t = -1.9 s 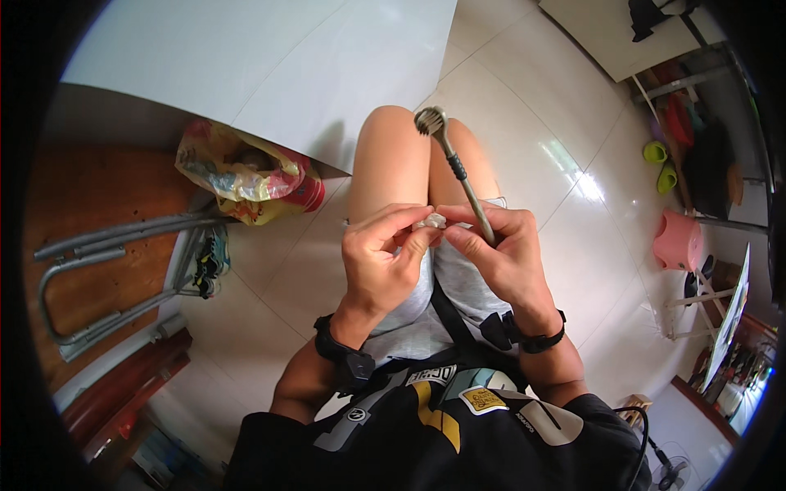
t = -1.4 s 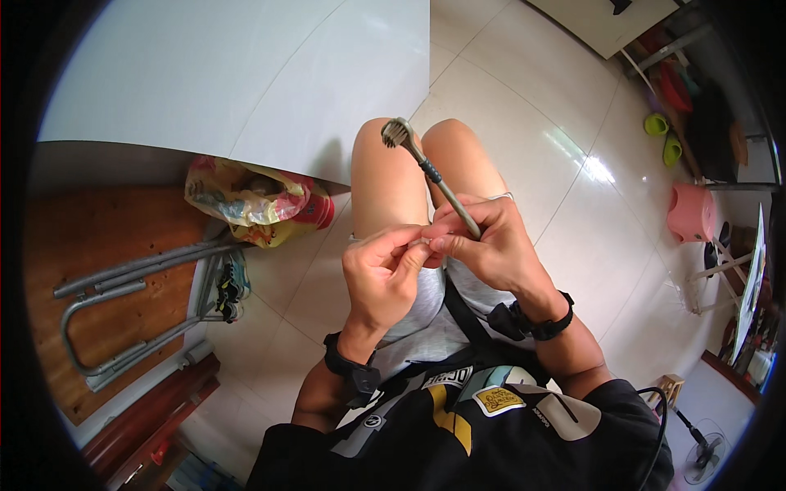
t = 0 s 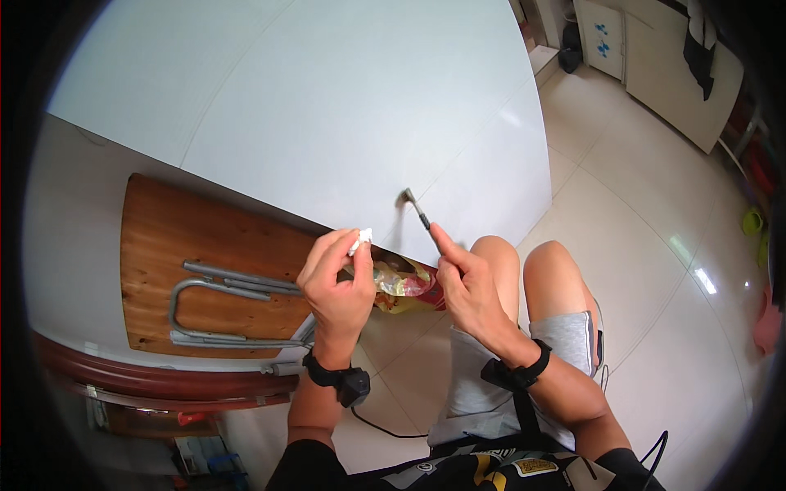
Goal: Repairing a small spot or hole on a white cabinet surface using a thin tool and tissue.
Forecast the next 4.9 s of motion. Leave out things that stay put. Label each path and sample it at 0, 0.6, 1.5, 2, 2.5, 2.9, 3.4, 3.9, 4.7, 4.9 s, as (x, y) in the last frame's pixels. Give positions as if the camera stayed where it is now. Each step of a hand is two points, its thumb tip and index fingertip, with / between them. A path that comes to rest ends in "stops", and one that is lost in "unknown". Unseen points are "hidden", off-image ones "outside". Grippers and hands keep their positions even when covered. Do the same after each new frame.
small gray-green brush: (422, 217) (441, 237) (487, 210) (486, 208) (478, 209) (474, 213) (492, 207) (456, 218) (472, 220) (479, 218)
small wad of white tissue: (362, 238) (409, 154) hidden hidden hidden hidden (466, 196) (407, 342) (411, 291) (429, 253)
left hand: (361, 242)/(357, 230) (392, 160)/(396, 157) (451, 141)/(447, 143) (461, 109)/(458, 111) outside outside (455, 198)/(453, 199) (410, 344)/(406, 338) (407, 296)/(405, 288) (414, 256)/(419, 247)
right hand: (449, 256)/(438, 222) (451, 272)/(451, 242) (487, 245)/(486, 220) (487, 243)/(485, 218) (478, 245)/(475, 220) (477, 249)/(474, 222) (490, 249)/(493, 221) (468, 263)/(463, 230) (468, 264)/(471, 234) (477, 259)/(479, 234)

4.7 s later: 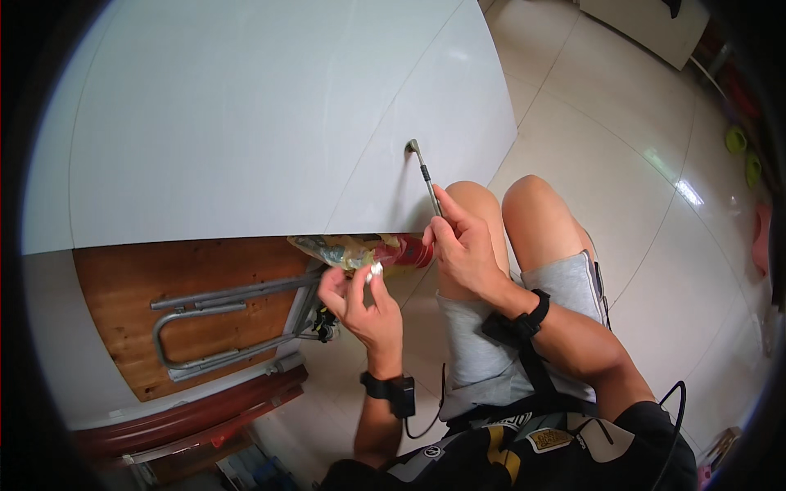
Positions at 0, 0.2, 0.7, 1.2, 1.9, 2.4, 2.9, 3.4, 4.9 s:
small gray-green brush: (425, 173) (433, 168) (455, 159) (455, 158) (450, 133) (433, 151) (368, 238) (394, 222) (431, 133)
small wad of white tissue: (375, 270) (381, 226) hidden hidden (415, 263) (408, 275) (411, 289) (413, 301) (391, 149)
left hand: (372, 276)/(367, 269) (364, 233)/(366, 223) (405, 129)/(404, 138) (444, 49)/(439, 50) (410, 268)/(409, 260) (409, 281)/(404, 277) (408, 294)/(402, 288) (415, 307)/(408, 302) (390, 157)/(383, 141)
right hand: (432, 225)/(428, 188) (441, 217)/(438, 186) (453, 205)/(449, 177) (457, 196)/(459, 170) (466, 173)/(457, 144) (438, 211)/(432, 175) (409, 270)/(393, 230) (415, 268)/(406, 235) (453, 168)/(440, 145)

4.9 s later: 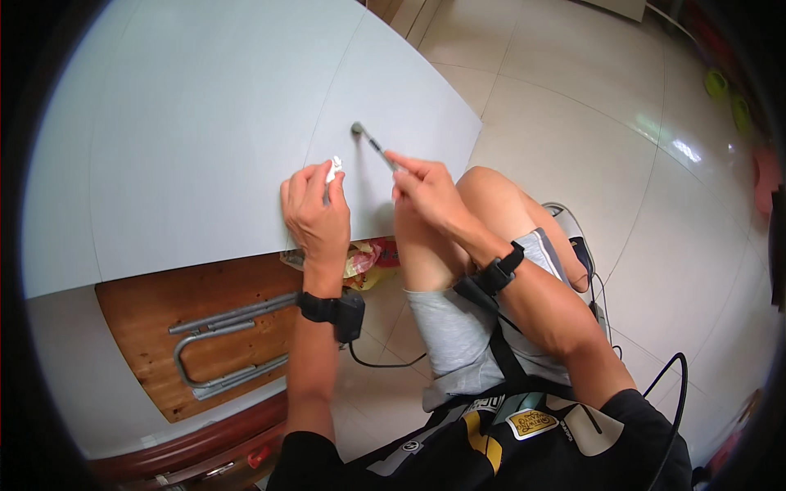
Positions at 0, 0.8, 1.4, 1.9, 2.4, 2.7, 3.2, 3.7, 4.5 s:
small gray-green brush: (375, 145) (418, 135) (424, 132) (426, 135) (426, 126) (393, 132) (340, 210) (340, 224) (355, 204)
small wad of white tissue: (334, 168) hidden hidden hidden hidden (385, 184) (400, 306) (378, 278) (359, 295)
left hand: (336, 174)/(325, 163) (382, 83)/(385, 85) (409, 82)/(407, 87) (383, 63)/(384, 69) (403, 71)/(402, 73) (385, 186)/(382, 184) (401, 308)/(398, 309) (382, 280)/(377, 277) (360, 306)/(355, 281)
right hand: (398, 172)/(387, 153) (434, 157)/(426, 147) (435, 155)/(428, 145) (433, 159)/(430, 145) (435, 157)/(431, 140) (418, 168)/(411, 143) (376, 249)/(356, 224) (379, 252)/(352, 232) (389, 232)/(369, 209)

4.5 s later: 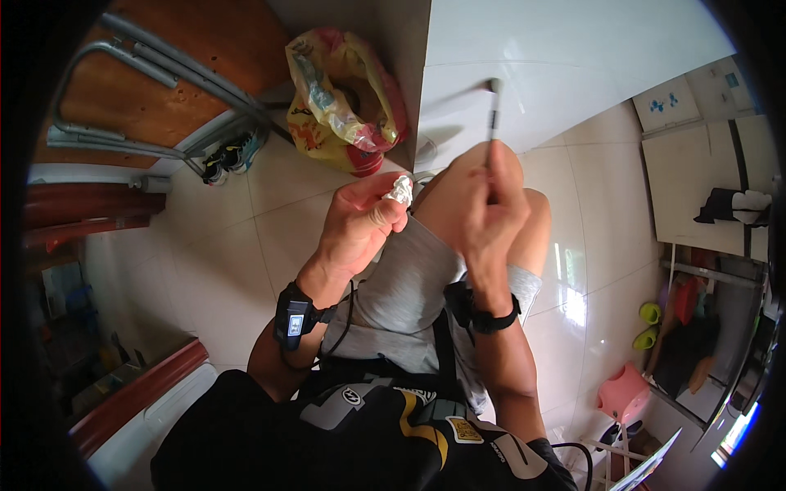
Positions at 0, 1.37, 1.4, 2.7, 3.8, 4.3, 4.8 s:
small gray-green brush: (493, 120) (474, 126) (490, 125) (538, 154) (522, 150) (526, 146) (537, 153)
small wad of white tissue: (399, 190) (385, 181) (388, 178) hidden hidden hidden hidden
left hand: (394, 205)/(405, 172) (394, 192)/(381, 180) (397, 190)/(384, 176) (548, 96)/(543, 94) (678, 15)/(675, 16) unknown
right hand: (485, 173)/(498, 139) (481, 172)/(481, 147) (487, 169)/(486, 145) (524, 180)/(526, 163) (510, 174)/(513, 155) (513, 171)/(516, 153) (523, 179)/(525, 161)

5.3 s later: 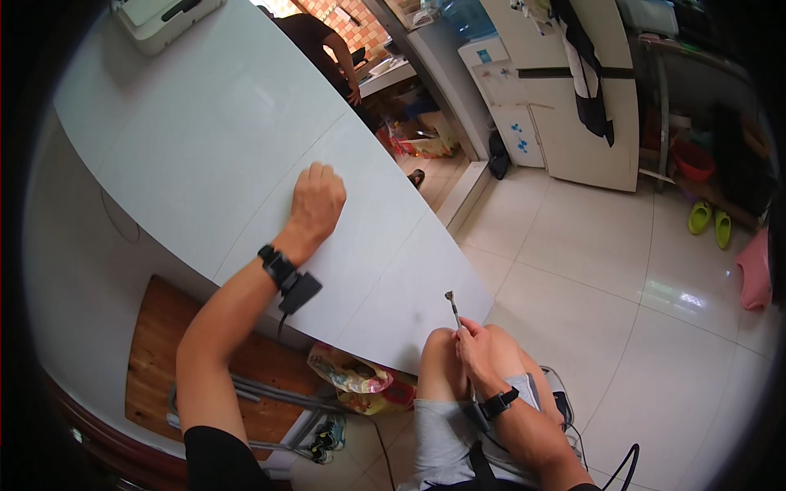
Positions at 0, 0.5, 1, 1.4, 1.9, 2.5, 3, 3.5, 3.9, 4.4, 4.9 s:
small gray-green brush: (454, 309) (450, 311) (385, 344) (361, 331) (385, 345) (376, 342) (375, 341) (373, 347) (386, 326) (375, 334) (379, 360)
small wad of white tissue: hidden (292, 292) (386, 408) (393, 404) (399, 401) (401, 398) (400, 398) (397, 395) stops
left hand: (328, 190)/(330, 192) (294, 298)/(289, 298) (385, 410)/(387, 411) (393, 407)/(396, 408) (398, 403)/(400, 403) (400, 400)/(402, 401) (399, 399)/(402, 399) stops
right hand: (461, 329)/(458, 317) (459, 334)/(457, 323) (407, 366)/(397, 350) (383, 359)/(372, 341) (403, 367)/(390, 350) (399, 363)/(383, 347) (397, 362)/(381, 344) (398, 362)/(384, 346) (404, 350)/(395, 335) (401, 348)/(389, 335) (401, 377)/(389, 364)

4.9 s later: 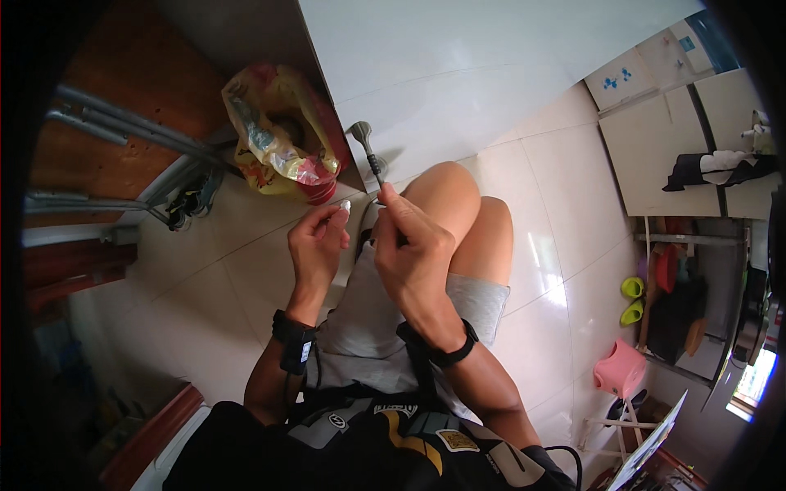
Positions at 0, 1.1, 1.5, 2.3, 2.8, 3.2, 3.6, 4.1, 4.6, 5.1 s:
small gray-green brush: (373, 163) (392, 162) (410, 127) (440, 129) (442, 135) (458, 133) (502, 146) (486, 140) (500, 141) (479, 136)
small wad of white tissue: (345, 207) (335, 202) (336, 200) (335, 204) (345, 196) (357, 180) (495, 114) (457, 110) (422, 109) (391, 109)
left hand: (343, 212)/(344, 212) (335, 203)/(333, 202) (336, 208)/(336, 208) (334, 207)/(336, 206) (343, 202)/(343, 198) (355, 186)/(351, 183) (488, 118)/(496, 114) (380, 96)/(374, 94) (509, 47)/(501, 39) (396, 109)/(390, 102)
right hand: (394, 214)/(390, 185) (400, 202)/(405, 179) (413, 184)/(421, 156) (429, 175)/(434, 154) (435, 176)/(439, 155) (448, 175)/(452, 155) (486, 178)/(491, 161) (473, 169)/(477, 149) (479, 166)/(483, 148) (460, 168)/(459, 153)

